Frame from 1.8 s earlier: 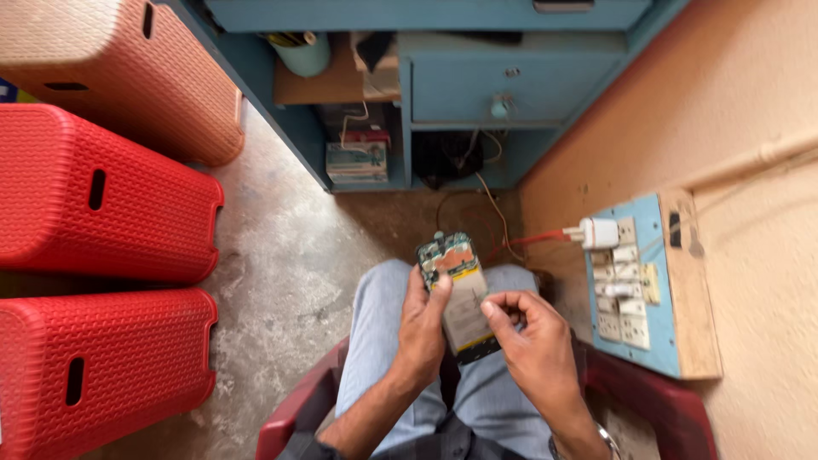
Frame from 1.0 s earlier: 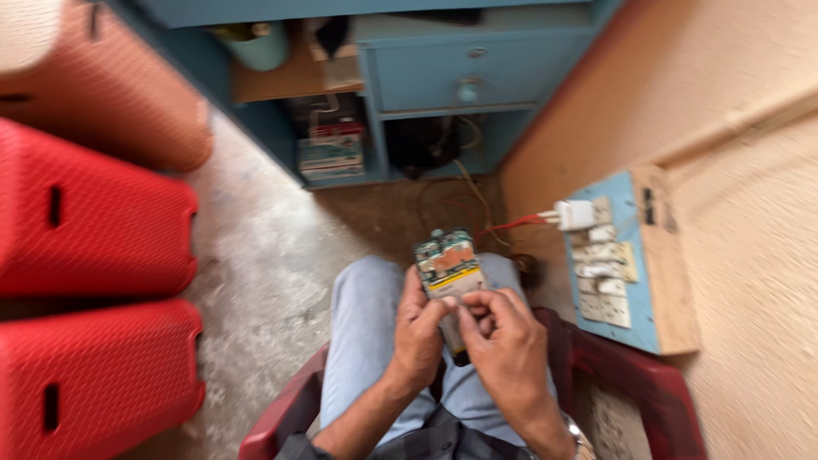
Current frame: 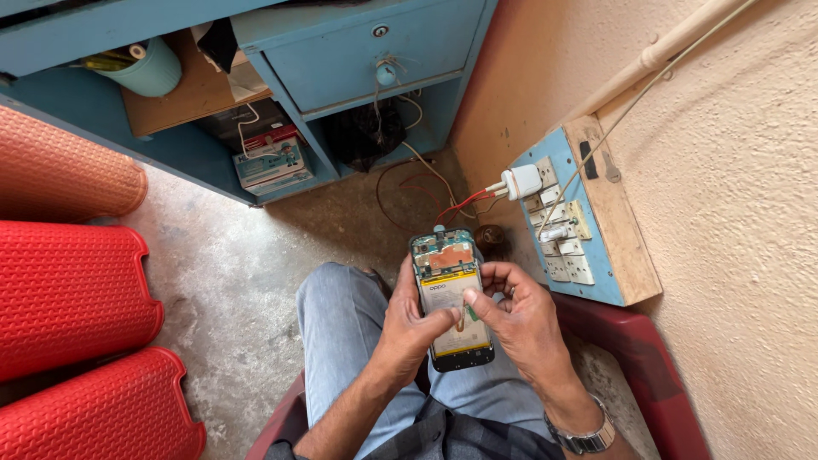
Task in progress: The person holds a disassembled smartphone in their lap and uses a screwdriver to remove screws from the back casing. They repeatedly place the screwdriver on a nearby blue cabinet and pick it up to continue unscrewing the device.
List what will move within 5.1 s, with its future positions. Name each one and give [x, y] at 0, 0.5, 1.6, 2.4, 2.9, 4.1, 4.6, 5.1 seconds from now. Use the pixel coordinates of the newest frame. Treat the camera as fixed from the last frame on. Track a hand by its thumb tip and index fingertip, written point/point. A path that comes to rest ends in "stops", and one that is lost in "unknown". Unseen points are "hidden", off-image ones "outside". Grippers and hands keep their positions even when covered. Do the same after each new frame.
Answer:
disassembled smartphone: [451, 300] [459, 308] [462, 312] [464, 316] stops
left hand: [454, 314]/[437, 247] [461, 313]/[445, 252] [455, 314]/[445, 258] [454, 316]/[448, 262] [453, 318]/[447, 261] [450, 323]/[448, 269] [453, 325]/[450, 279] [450, 321]/[445, 271]
right hand: [469, 297]/[474, 274] [453, 296]/[461, 271] [453, 300]/[459, 272] [455, 307]/[464, 279] [456, 309]/[462, 283] [456, 313]/[462, 285] [455, 316]/[461, 287] [452, 318]/[457, 283]

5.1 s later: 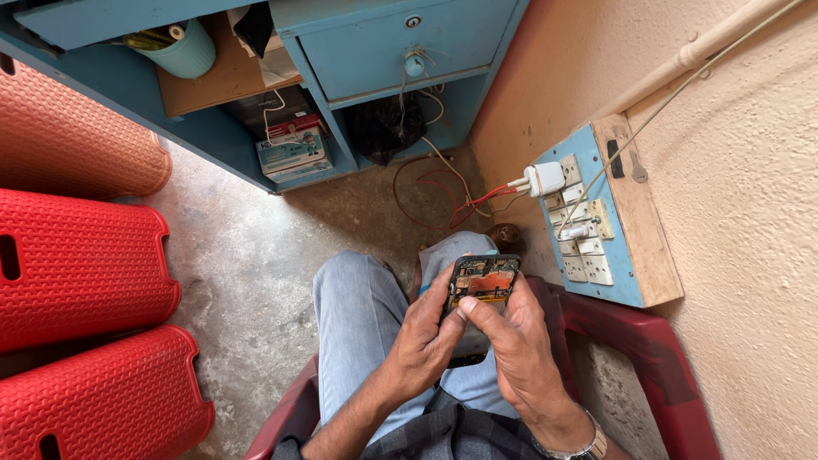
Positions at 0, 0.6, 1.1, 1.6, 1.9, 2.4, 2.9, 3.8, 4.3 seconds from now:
left hand: [467, 306]/[464, 258] [465, 310]/[464, 259] [467, 314]/[463, 262] [464, 311]/[461, 261] [461, 315]/[461, 262] [448, 303]/[458, 267] [440, 301]/[453, 264] [435, 309]/[449, 271] [442, 304]/[450, 273]
right hand: [469, 304]/[475, 270] [468, 303]/[474, 275] [467, 302]/[474, 275] [465, 306]/[473, 275] [468, 307]/[473, 277] [463, 301]/[468, 274] [456, 308]/[471, 279] [451, 317]/[478, 280] [449, 317]/[479, 283]

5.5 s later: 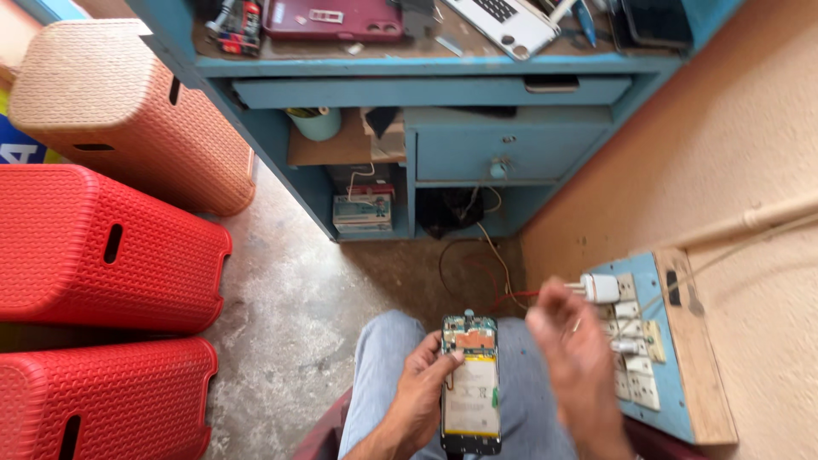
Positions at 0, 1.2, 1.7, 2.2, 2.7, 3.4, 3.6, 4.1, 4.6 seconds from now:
disassembled smartphone: [470, 383] [462, 364] [493, 369] [507, 405] [504, 405] [507, 417] [507, 418] [504, 419] [502, 433]
black inner cover plate with camera lenses: hidden hidden [531, 287] [515, 365] [502, 368] [510, 376] [510, 379] [509, 382] [507, 389]
left hand: [461, 354]/[465, 339] [454, 343]/[460, 328] [486, 345]/[491, 328] [465, 359]/[494, 349] [469, 364]/[494, 352] [476, 375]/[502, 360] [482, 381]/[505, 363] [484, 384]/[505, 370] [481, 384]/[505, 384]
right hand: [535, 316]/[548, 287] outside [554, 288]/[561, 268] [505, 397]/[506, 377] [500, 398]/[510, 382] [531, 376]/[535, 346] [538, 373]/[543, 344] [536, 373]/[545, 356] [543, 377]/[539, 375]

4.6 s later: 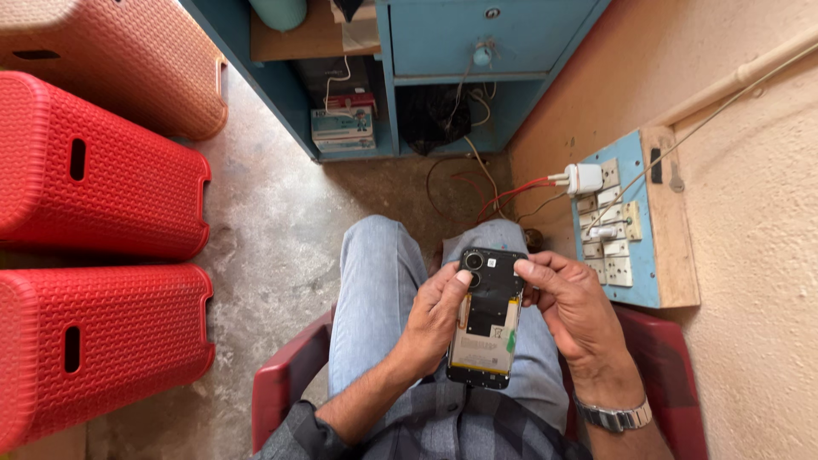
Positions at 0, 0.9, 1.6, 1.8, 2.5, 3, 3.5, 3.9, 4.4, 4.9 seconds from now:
disassembled smartphone: [486, 318] [477, 322] [484, 328] [487, 331] [482, 328] [458, 307] [428, 276] [431, 264] stops
black inner cover plate with camera lenses: [491, 279] [483, 282] [494, 291] [496, 294] [489, 290] [465, 273] [428, 253] [430, 250] [439, 257] [436, 257]
left hand: [465, 272]/[488, 273] [476, 279]/[486, 278] [486, 292]/[493, 291] [487, 294]/[495, 294] [488, 291]/[493, 287] [464, 274]/[468, 271] [431, 252]/[438, 244] [431, 254]/[437, 244] [439, 263]/[442, 255] [435, 262]/[441, 251]
right hand: [526, 266]/[522, 266] [514, 293]/[500, 275] [509, 284]/[496, 278] [510, 282]/[501, 279] [505, 276]/[493, 274] [479, 260]/[466, 265] outside/[551, 8] outside outside outside

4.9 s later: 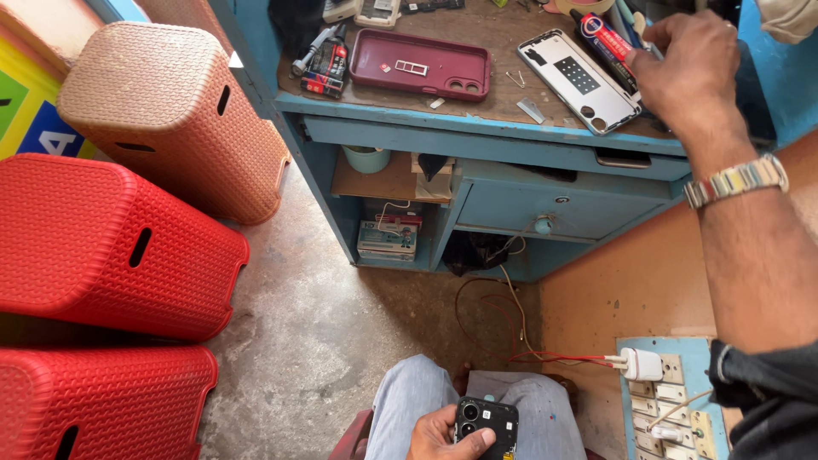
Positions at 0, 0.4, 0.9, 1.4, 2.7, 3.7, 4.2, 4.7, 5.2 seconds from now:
disassembled smartphone: [486, 436] [492, 436] [489, 426] [488, 426] outside outside outside outside outside
black inner cover plate with camera lenses: [486, 427] [493, 423] [490, 415] [489, 416] [488, 448] outside outside outside outside
small silver screwdriver: [314, 50] [314, 50] hidden hidden outside outside outside outside outside
left hand: [486, 436]/[490, 420] [494, 430]/[499, 416] [492, 425]/[494, 413] [488, 426]/[492, 417] [492, 448]/[493, 443] outside outside outside outside
right hand: [636, 58]/[655, 41] [452, 102]/[459, 88] [310, 84]/[309, 73] [304, 78]/[302, 67] outside outside outside outside outside

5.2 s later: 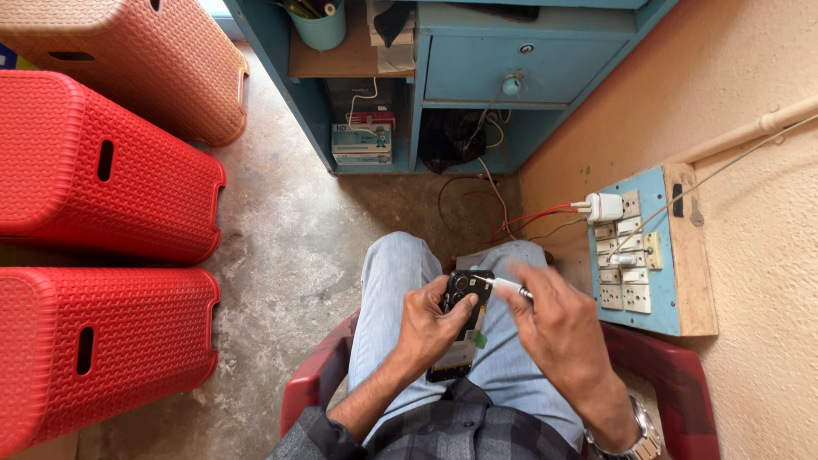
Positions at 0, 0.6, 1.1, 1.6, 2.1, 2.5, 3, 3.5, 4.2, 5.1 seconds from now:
disassembled smartphone: [459, 326] [456, 323] [454, 317] [463, 319] [463, 327] [458, 322] [463, 314] [454, 280] [448, 264] [459, 296]
black inner cover plate with camera lenses: [467, 295] [464, 292] [457, 285] [470, 288] [471, 296] [461, 286] [466, 278] [456, 245] [449, 235] [457, 259]
small silver screwdriver: [507, 286] [498, 284] [529, 260] [505, 255] [506, 258] [516, 273] [517, 267] [543, 175] outside [524, 275]
left hand: [474, 296]/[468, 298] [470, 294]/[464, 296] [462, 284]/[464, 283] [473, 296]/[475, 287] [473, 301]/[473, 295] [463, 285]/[466, 279] [467, 289]/[472, 281] [462, 249]/[462, 244] [451, 235]/[454, 228] [461, 265]/[469, 253]
right hand: [502, 289]/[511, 277] [492, 289]/[503, 275] [534, 274]/[526, 261] [474, 266]/[482, 276] [490, 264]/[480, 280] [488, 280]/[490, 288] [490, 274]/[491, 283] [553, 170]/[531, 168] outside [511, 281]/[516, 264]

